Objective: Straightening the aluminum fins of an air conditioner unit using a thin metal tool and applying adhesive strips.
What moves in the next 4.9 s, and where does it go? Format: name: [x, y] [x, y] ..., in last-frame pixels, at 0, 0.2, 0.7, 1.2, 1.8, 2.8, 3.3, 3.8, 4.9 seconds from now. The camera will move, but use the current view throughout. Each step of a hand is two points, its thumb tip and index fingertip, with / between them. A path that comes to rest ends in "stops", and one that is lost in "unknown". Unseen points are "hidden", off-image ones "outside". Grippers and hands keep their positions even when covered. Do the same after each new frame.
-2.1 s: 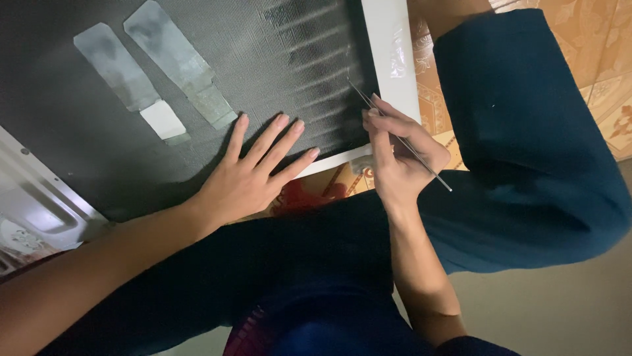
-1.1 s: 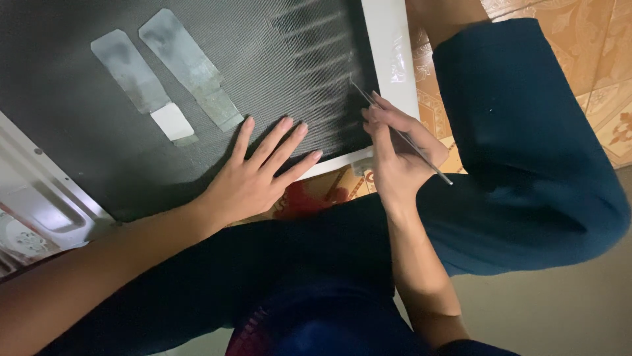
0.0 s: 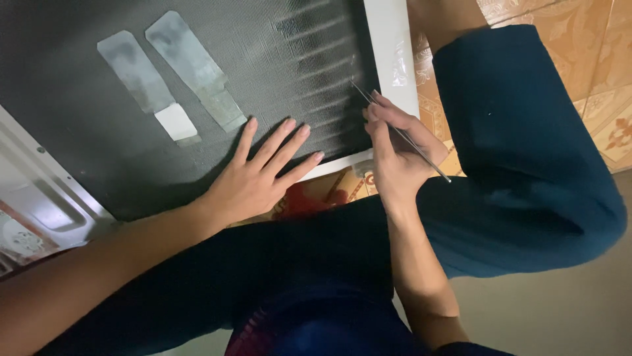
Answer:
thin metal tweezers: [401, 133] [401, 130] [401, 130] [396, 137] [394, 141] [399, 145] stops
right hand: [373, 119]/[373, 111] [374, 117]/[376, 109] [373, 116]/[375, 109] [369, 125]/[368, 116] [373, 136]/[367, 126] [374, 134]/[372, 124] [376, 133]/[378, 125] [374, 133]/[377, 126] [381, 129]/[377, 123]

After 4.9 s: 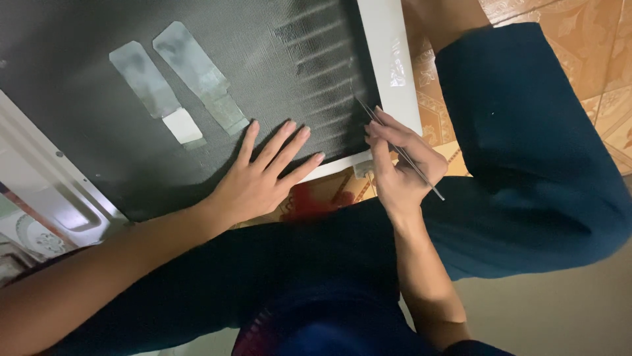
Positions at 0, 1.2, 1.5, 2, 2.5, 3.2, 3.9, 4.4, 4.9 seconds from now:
thin metal tweezers: [398, 147] [401, 145] [402, 140] [398, 135] [401, 132] [394, 129] [392, 140] [391, 144] [400, 141]
right hand: [379, 131]/[374, 125] [378, 126]/[373, 121] [378, 120]/[373, 115] [372, 113]/[365, 115] [377, 114]/[372, 115] [370, 112]/[361, 111] [370, 120]/[360, 124] [369, 124]/[359, 129] [378, 123]/[372, 126]

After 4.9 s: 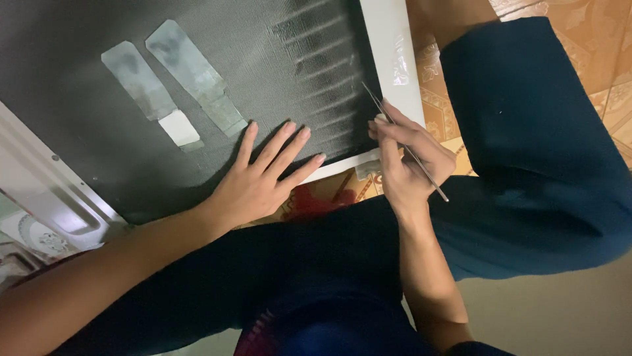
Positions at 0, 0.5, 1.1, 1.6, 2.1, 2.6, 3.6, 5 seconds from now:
thin metal tweezers: [404, 142] [394, 127] [395, 127] [400, 124] [400, 125] [399, 126] [425, 159] [401, 123]
right hand: [381, 124]/[375, 127] [372, 106]/[365, 106] [373, 110]/[367, 106] [377, 105]/[371, 98] [377, 106]/[371, 99] [378, 108]/[374, 101] [370, 118]/[370, 107] [375, 112]/[374, 98]

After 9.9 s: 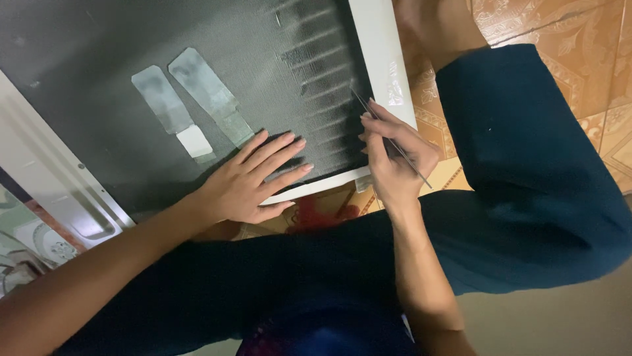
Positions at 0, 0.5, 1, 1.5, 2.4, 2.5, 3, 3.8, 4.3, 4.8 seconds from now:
right hand: [368, 125]/[361, 123] [369, 126]/[357, 125] [372, 121]/[364, 127] [374, 124]/[365, 124] [371, 126]/[362, 125] [372, 125]/[362, 123] [373, 119]/[361, 119] [376, 123]/[369, 119] [373, 117]/[385, 104] [374, 118]/[381, 110]

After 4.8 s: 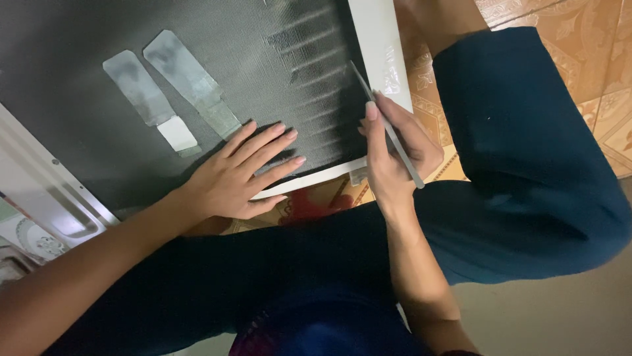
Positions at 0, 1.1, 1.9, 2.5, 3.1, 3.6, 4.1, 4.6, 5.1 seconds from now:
thin metal tweezers: [387, 126] [391, 122] [391, 120] [390, 121] [390, 118] [403, 112] [403, 117] [399, 120] [399, 121]
right hand: [368, 107]/[377, 98] [374, 100]/[379, 97] [376, 99]/[381, 98] [371, 101]/[379, 95] [376, 102]/[380, 98] [380, 90]/[380, 90] [387, 99]/[387, 99] [377, 103]/[384, 99] [377, 105]/[387, 100]

